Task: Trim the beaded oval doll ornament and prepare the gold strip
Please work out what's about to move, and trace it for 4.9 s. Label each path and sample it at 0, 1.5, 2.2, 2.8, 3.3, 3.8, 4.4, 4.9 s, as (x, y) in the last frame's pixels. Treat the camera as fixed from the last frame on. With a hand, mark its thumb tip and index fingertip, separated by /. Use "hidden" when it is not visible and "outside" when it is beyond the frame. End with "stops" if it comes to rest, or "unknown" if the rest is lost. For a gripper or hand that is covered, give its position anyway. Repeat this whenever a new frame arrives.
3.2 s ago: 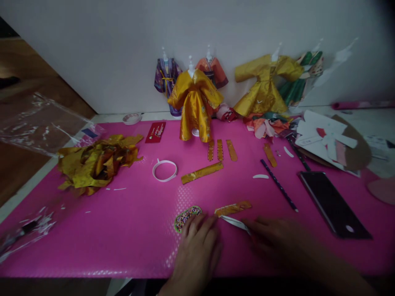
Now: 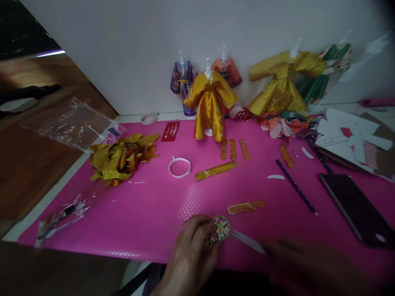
oval tray of colorful beads: (216, 232) (223, 239) (224, 238) (206, 218) (203, 214) stops
red-handled scissors: (264, 251) (264, 260) (264, 259) (269, 227) (264, 228) stops
left hand: (212, 239)/(217, 230) (219, 251)/(225, 238) (219, 249)/(226, 236) (204, 224)/(209, 217) (201, 220)/(206, 213) (229, 237)/(237, 232) stops
right hand: (280, 264)/(259, 244) (284, 272)/(261, 259) (284, 272)/(262, 256) (286, 239)/(267, 228) (276, 238)/(260, 228) (274, 237)/(257, 226) stops

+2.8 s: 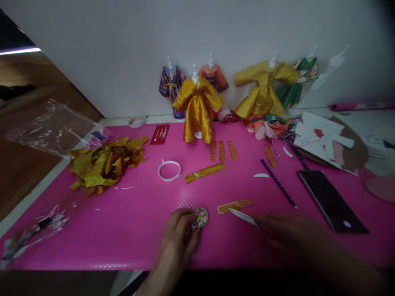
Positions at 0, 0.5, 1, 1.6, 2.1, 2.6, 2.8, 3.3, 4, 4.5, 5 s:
red-handled scissors: (256, 224) (252, 225) (250, 225) (250, 225) (250, 226) (250, 226) (250, 226) (255, 224) (250, 229) (245, 233) (245, 235)
left hand: (194, 226)/(198, 219) (191, 222)/(196, 215) (219, 237)/(226, 232) (219, 236)/(226, 230) (220, 237)/(226, 230) (219, 237)/(226, 230) (219, 237)/(226, 229) (219, 237)/(226, 230) (181, 227)/(184, 223) (191, 227)/(193, 221) (193, 233)/(195, 225)
right hand: (271, 234)/(254, 225) (262, 234)/(248, 226) (261, 233)/(246, 225) (259, 232)/(245, 223) (259, 232)/(246, 225) (259, 231)/(248, 226) (260, 231)/(247, 226) (268, 233)/(250, 220) (262, 241)/(245, 226) (258, 243)/(241, 229) (257, 245)/(240, 230)

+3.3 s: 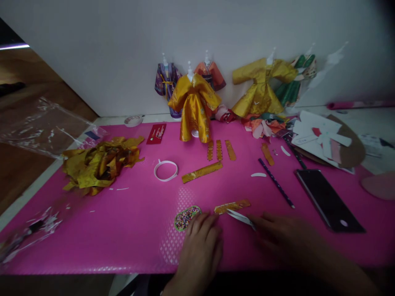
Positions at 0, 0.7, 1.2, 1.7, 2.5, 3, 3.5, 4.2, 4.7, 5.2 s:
oval tray of colorful beads: (188, 217) (188, 219) (189, 220) (195, 227) (193, 225) (176, 225) (177, 223) (180, 222) (190, 225) (201, 228)
red-handled scissors: (252, 224) (248, 230) (242, 234) (243, 236) (275, 221) (285, 217) (282, 215) (278, 216) (269, 213) (269, 215)
left hand: (216, 238)/(223, 231) (178, 228)/(180, 224) (188, 228)/(189, 223) (190, 235)/(191, 227) (188, 233)/(191, 227) (169, 231)/(176, 224) (169, 229)/(175, 222) (174, 231)/(175, 219) unknown
right hand: (265, 234)/(247, 221) (259, 242)/(242, 227) (256, 244)/(238, 230) (254, 246)/(238, 230) (268, 228)/(264, 213) (273, 222)/(274, 208) (272, 221)/(272, 209) (269, 222)/(265, 206) (263, 221)/(254, 204) (260, 222)/(255, 205)

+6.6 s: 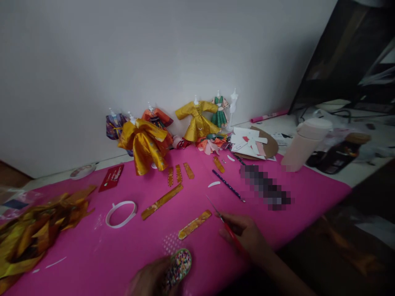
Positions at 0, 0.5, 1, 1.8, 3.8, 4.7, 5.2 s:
oval tray of colorful beads: hidden hidden (183, 268) (181, 275) (182, 271) stops

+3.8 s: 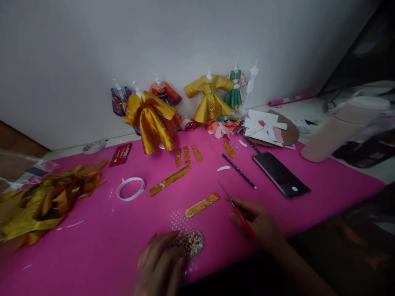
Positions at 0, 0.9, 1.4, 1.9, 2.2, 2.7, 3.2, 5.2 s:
left hand: (178, 262)/(184, 250) (187, 267)/(196, 247) (187, 267)/(194, 250) (180, 266)/(189, 251) (187, 267)/(195, 253) (186, 269)/(193, 255) (185, 269)/(192, 254) (181, 263)/(189, 257)

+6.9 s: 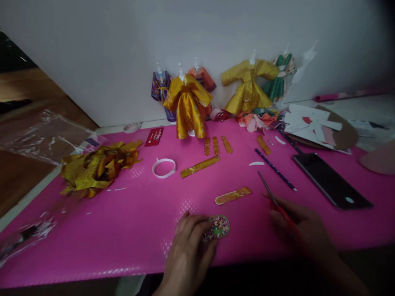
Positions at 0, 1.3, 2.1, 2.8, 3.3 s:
oval tray of colorful beads: (215, 229) (205, 224) stops
red-handled scissors: (277, 206) (240, 245) stops
left hand: (212, 237)/(214, 227) (201, 230)/(200, 218) stops
right hand: (269, 208)/(263, 196) (253, 252)/(237, 246) (254, 253)/(237, 246) (253, 248)/(238, 245) (257, 250)/(239, 246)

